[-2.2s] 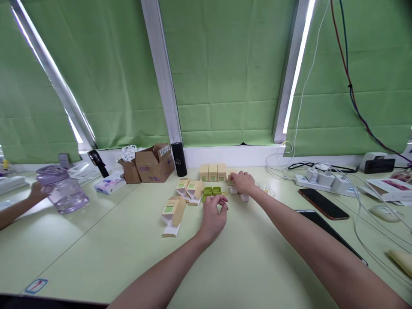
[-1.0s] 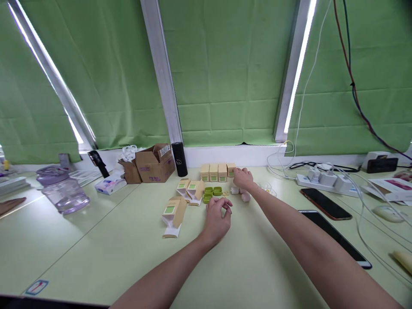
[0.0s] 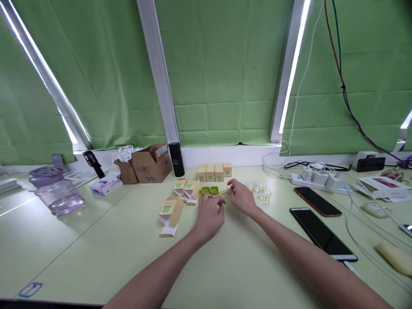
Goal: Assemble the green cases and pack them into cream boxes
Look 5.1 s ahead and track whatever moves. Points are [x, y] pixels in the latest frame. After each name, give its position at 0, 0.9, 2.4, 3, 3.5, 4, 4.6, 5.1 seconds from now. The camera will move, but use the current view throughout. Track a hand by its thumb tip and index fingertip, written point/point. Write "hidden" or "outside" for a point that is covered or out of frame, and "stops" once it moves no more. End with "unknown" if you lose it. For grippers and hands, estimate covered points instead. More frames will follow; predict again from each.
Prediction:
green square case: [204, 199] [207, 200] [227, 198] [226, 196] [228, 197] [228, 201] [219, 195] [218, 193]
left hand: [220, 207]/[225, 205] [202, 202]/[206, 205] [220, 200]/[221, 192] [221, 197]/[219, 195] [220, 200]/[222, 199] [222, 205]/[223, 194] [220, 201]/[218, 189] [219, 200]/[214, 187]
right hand: [232, 189]/[229, 185] [229, 215]/[224, 208] [234, 199]/[232, 193] [229, 204]/[229, 190] [229, 203]/[231, 193] [231, 203]/[230, 196] [229, 204]/[226, 200] [228, 211]/[221, 204]

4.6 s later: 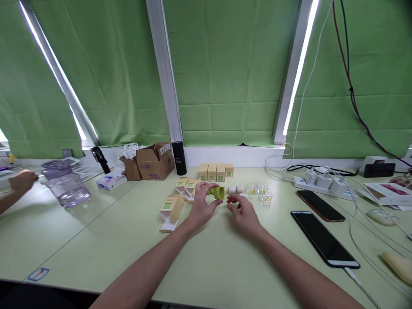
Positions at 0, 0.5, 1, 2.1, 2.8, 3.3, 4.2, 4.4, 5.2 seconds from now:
green square case: [220, 193] [218, 192] [216, 189] [222, 196] [223, 198] [226, 201] [226, 204] stops
small gold metal fitting: hidden [223, 199] [223, 198] [236, 194] [234, 196] [228, 201] hidden hidden hidden
left hand: [220, 200]/[219, 187] [219, 199]/[215, 186] [218, 196]/[212, 184] [223, 203]/[219, 190] [224, 205]/[221, 191] [225, 208]/[225, 194] [227, 212]/[228, 197] stops
right hand: [229, 203]/[227, 199] [228, 210]/[221, 203] [227, 208]/[222, 206] [239, 191]/[236, 195] [232, 198]/[234, 194] [233, 202]/[230, 200] [235, 206]/[228, 206] stops

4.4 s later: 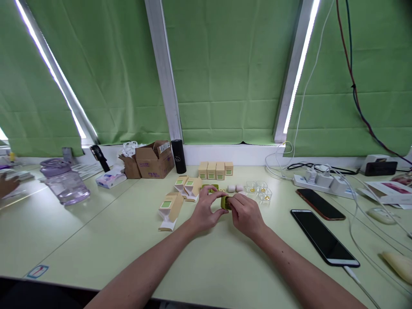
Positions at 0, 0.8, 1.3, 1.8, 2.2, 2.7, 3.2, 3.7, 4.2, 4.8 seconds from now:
left hand: [226, 210]/[227, 195] [226, 210]/[227, 195] [224, 205]/[223, 191] [228, 206]/[225, 190] [221, 196]/[221, 195] stops
right hand: [234, 205]/[227, 205] [232, 203]/[227, 207] [233, 203]/[225, 197] [232, 205]/[225, 190] stops

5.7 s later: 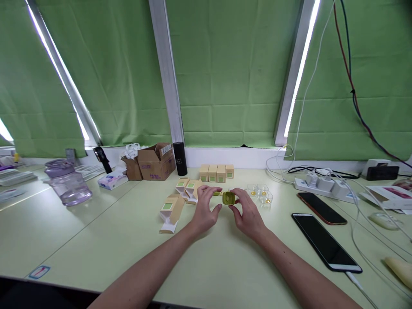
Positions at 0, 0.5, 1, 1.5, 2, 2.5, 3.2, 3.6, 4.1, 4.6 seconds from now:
green square case: [229, 198] [227, 199] [226, 198] [226, 199] [226, 199] [230, 195] [228, 203] [222, 196] [220, 193] [220, 193]
small gold metal fitting: [229, 198] hidden hidden hidden hidden [226, 199] [220, 197] [217, 197] [214, 195] hidden
left hand: [219, 205]/[222, 191] [223, 205]/[226, 193] [223, 204]/[226, 192] [223, 204]/[225, 192] [222, 204]/[225, 192] [221, 205]/[224, 189] [223, 207]/[230, 197] [222, 202]/[222, 188] [224, 200]/[218, 188] [224, 202]/[217, 188]
right hand: [234, 205]/[228, 192] [233, 205]/[224, 199] [233, 205]/[224, 200] [233, 205]/[224, 200] [233, 205]/[225, 198] [235, 199]/[234, 193] [233, 196]/[229, 204] [244, 193]/[244, 196] [247, 201]/[241, 193] [241, 192]/[241, 191]

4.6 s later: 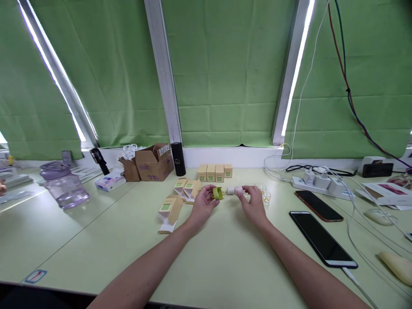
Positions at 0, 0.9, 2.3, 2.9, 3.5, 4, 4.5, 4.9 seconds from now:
green square case: [218, 193] [218, 195] [223, 199] [224, 199] [224, 197] [221, 194] [223, 198] [222, 198]
pale pink cylindrical insert: [239, 191] [235, 195] [229, 199] [230, 199] [230, 196] [226, 197] [227, 201] [226, 201]
left hand: [222, 202]/[215, 188] [221, 202]/[216, 189] [223, 207]/[223, 193] [224, 208]/[224, 194] [224, 204]/[224, 189] [224, 199]/[222, 186] [227, 201]/[227, 188] [226, 199]/[227, 190]
right hand: [239, 192]/[239, 190] [232, 198]/[236, 192] [227, 199]/[225, 197] [228, 198]/[225, 199] [228, 197]/[228, 194] [226, 200]/[228, 198] [228, 205]/[223, 195] [228, 205]/[221, 194]

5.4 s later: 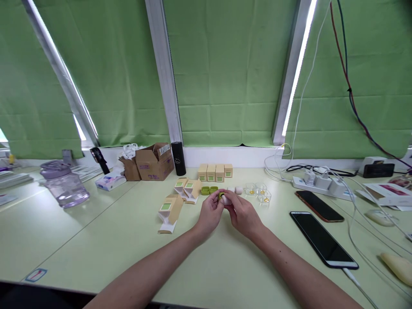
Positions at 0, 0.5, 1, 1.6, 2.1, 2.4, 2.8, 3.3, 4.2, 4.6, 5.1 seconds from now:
green square case: [222, 197] [222, 200] [221, 201] [221, 199] [223, 198] [225, 195] [229, 195] [229, 199] [222, 195] [215, 188] [214, 187]
small gold metal fitting: hidden hidden hidden hidden hidden hidden hidden [228, 201] [217, 192] [210, 188] [209, 187]
pale pink cylindrical insert: [225, 200] [224, 202] [223, 201] [223, 200] [224, 199] [228, 195] [232, 192] [230, 194] [225, 197] [218, 192] [218, 191]
clear plastic cover with gold center: [265, 199] [265, 199] [265, 199] [265, 199] [265, 199] [265, 199] [265, 199] [265, 199] [262, 197] [262, 197] [230, 207]
left hand: [227, 197]/[226, 190] [231, 202]/[228, 192] [229, 201]/[227, 193] [229, 201]/[227, 193] [228, 200]/[225, 189] [225, 199]/[223, 189] [212, 194]/[216, 199] [225, 209]/[230, 192] [222, 197]/[220, 188] [217, 190]/[215, 187] [216, 190]/[214, 188]
right hand: [228, 204]/[221, 192] [229, 206]/[222, 195] [228, 205]/[221, 197] [228, 205]/[221, 197] [229, 205]/[226, 191] [230, 201]/[231, 190] [234, 193]/[234, 191] [234, 192]/[233, 201] [241, 193]/[240, 198] [268, 198]/[265, 197] [237, 213]/[233, 212]

